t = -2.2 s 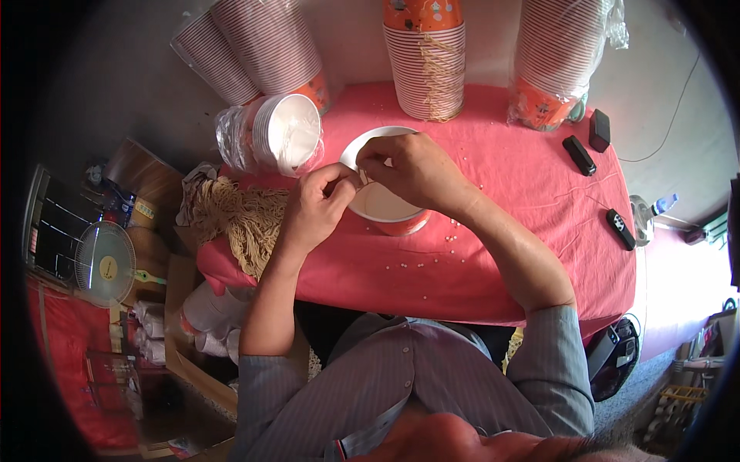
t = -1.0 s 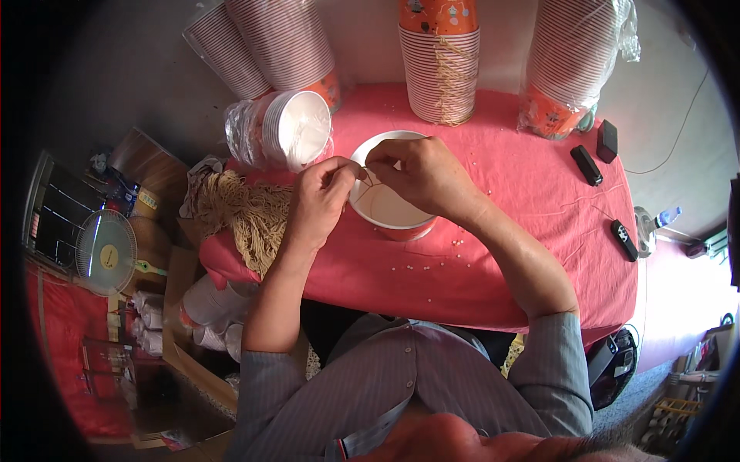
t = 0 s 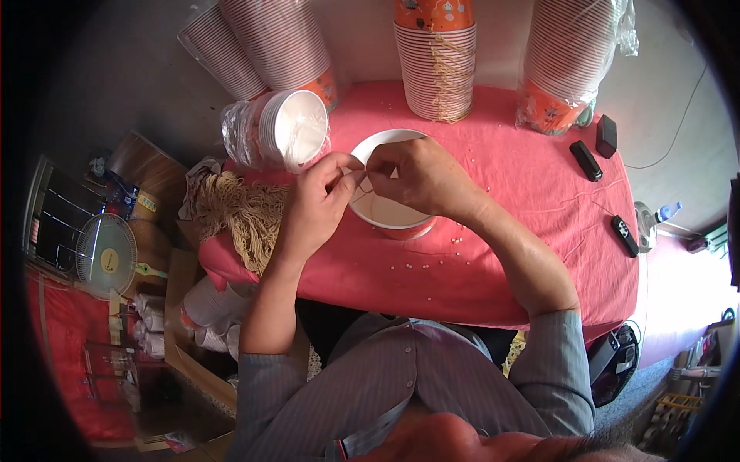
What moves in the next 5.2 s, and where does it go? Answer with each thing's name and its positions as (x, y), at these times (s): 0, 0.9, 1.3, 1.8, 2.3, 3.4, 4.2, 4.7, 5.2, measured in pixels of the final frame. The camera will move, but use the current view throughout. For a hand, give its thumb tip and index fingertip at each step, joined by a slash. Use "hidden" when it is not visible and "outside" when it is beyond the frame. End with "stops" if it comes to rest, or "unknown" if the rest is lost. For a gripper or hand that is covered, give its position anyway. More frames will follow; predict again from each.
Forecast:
left hand: (361, 171)/(363, 175) (358, 186)/(360, 184) (349, 180)/(350, 184) (346, 175)/(350, 183) (343, 171)/(349, 179) (358, 192)/(360, 194) (361, 187)/(363, 185) (359, 179)/(363, 177) (352, 178)/(357, 176)

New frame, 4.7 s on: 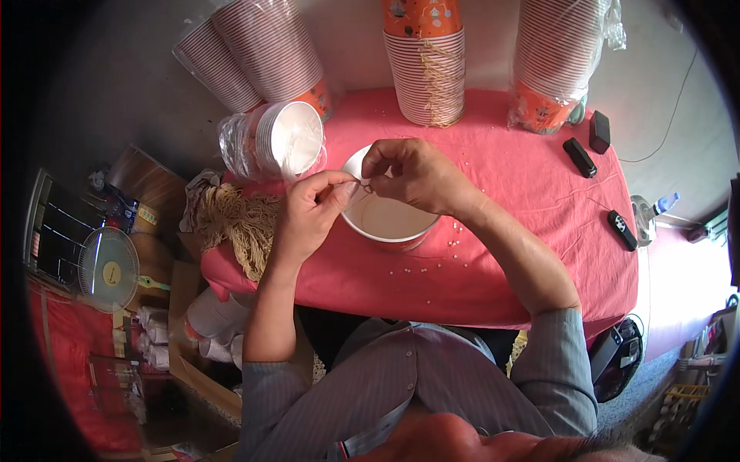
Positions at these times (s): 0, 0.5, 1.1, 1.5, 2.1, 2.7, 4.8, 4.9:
tan string handle: (363, 186) (363, 185) (372, 188) (383, 178) (374, 160) (356, 197) (361, 209) (360, 208)
left hand: (354, 187)/(358, 185) (347, 186)/(352, 184) (349, 198)/(352, 199) (354, 189)/(351, 172) (347, 184)/(345, 181) (344, 200)/(346, 191) (362, 220)/(362, 211) (363, 220)/(363, 212)
right hand: (376, 187)/(369, 182) (381, 185)/(373, 178) (397, 164)/(383, 155) (401, 176)/(390, 167) (410, 139)/(405, 131) (377, 176)/(376, 151) (362, 199)/(359, 200) (356, 199)/(358, 205)

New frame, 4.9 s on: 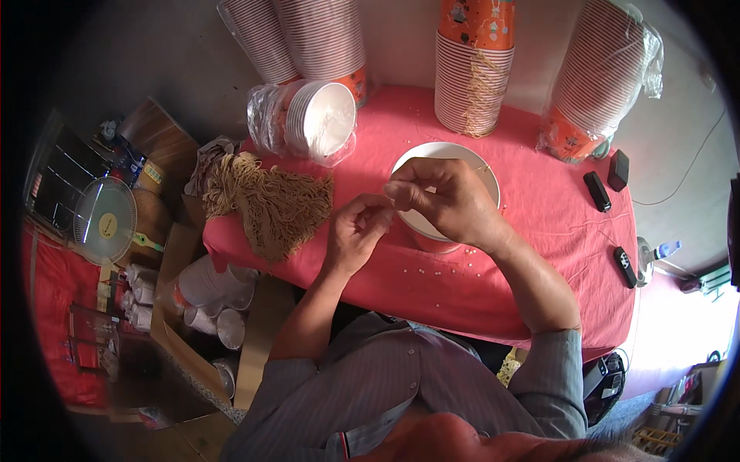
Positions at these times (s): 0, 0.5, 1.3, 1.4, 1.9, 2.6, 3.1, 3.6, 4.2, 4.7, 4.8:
orange Halloween paper bucket: (445, 196) (445, 197) (438, 171) (412, 166) (398, 171) (392, 183) (393, 178) outside (483, 1) (480, 11) (474, 14)
tan string handle: (392, 201) (411, 177) (438, 143) (443, 138) (358, 156) (351, 164) hidden hidden hidden hidden hidden
left hand: (389, 214)/(391, 205) (389, 215)/(392, 208) (394, 208)/(397, 196) (383, 192)/(382, 182) (350, 159)/(350, 152) (338, 165)/(339, 161) (337, 160)/(338, 153) (365, 178)/(365, 170) stops
right hand: (394, 191)/(393, 197) (391, 195)/(392, 202) (403, 236)/(409, 226) (430, 216)/(447, 209) (445, 205)/(442, 170) (440, 210)/(431, 175) (441, 185)/(444, 167) outside outside outside/(511, 1) outside

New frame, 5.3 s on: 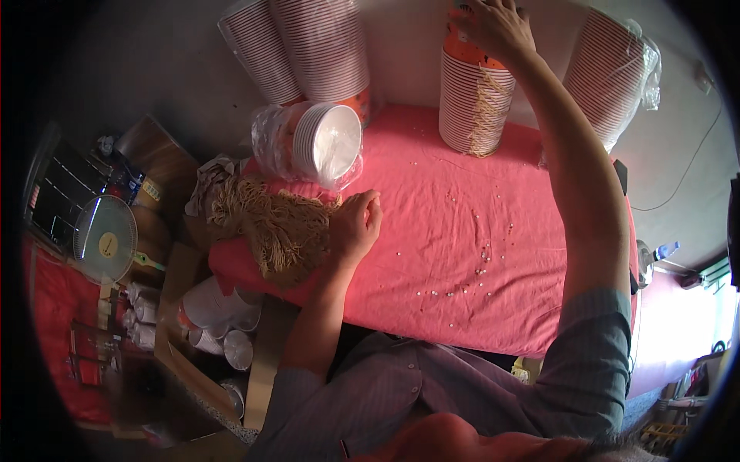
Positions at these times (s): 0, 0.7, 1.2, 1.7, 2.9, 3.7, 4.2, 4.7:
orange Halloween paper bucket: (335, 141) (331, 139) (335, 136) (339, 139) (383, 189) stops
tan string handle: hidden hidden hidden hidden hidden hidden (280, 221) (354, 252)
left hand: (374, 200)/(374, 193) (300, 146)/(301, 131) (305, 153)/(304, 133) (313, 152)/(306, 132) (285, 240)/(286, 233) (282, 237)/(285, 232) (277, 222)/(275, 218) (345, 258)/(345, 257)
right hand: (456, 20)/outside (327, 163)/(327, 131) (316, 164)/(320, 163) (321, 170)/(332, 170) (418, 208)/(406, 194) (411, 217)/(402, 200) (406, 228)/(393, 217) (363, 259)/(348, 266)

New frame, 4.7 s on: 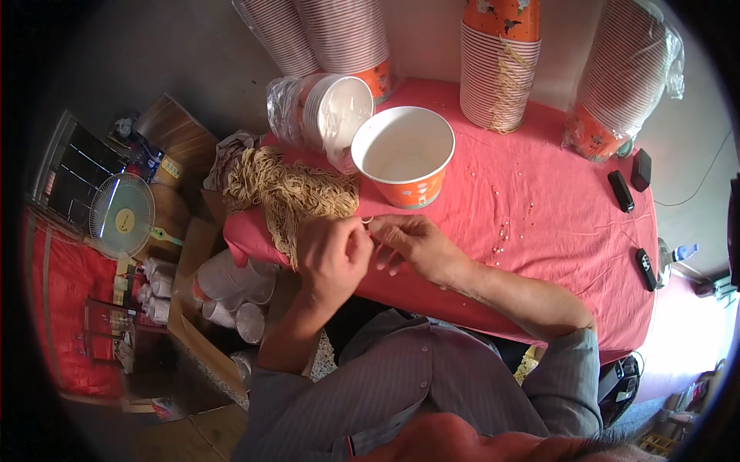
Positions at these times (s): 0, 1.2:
tan string handle: (367, 221) (386, 230)
left hand: (357, 227)/(357, 225) (393, 246)/(391, 238)
right hand: (376, 228)/(361, 235) (387, 214)/(379, 220)

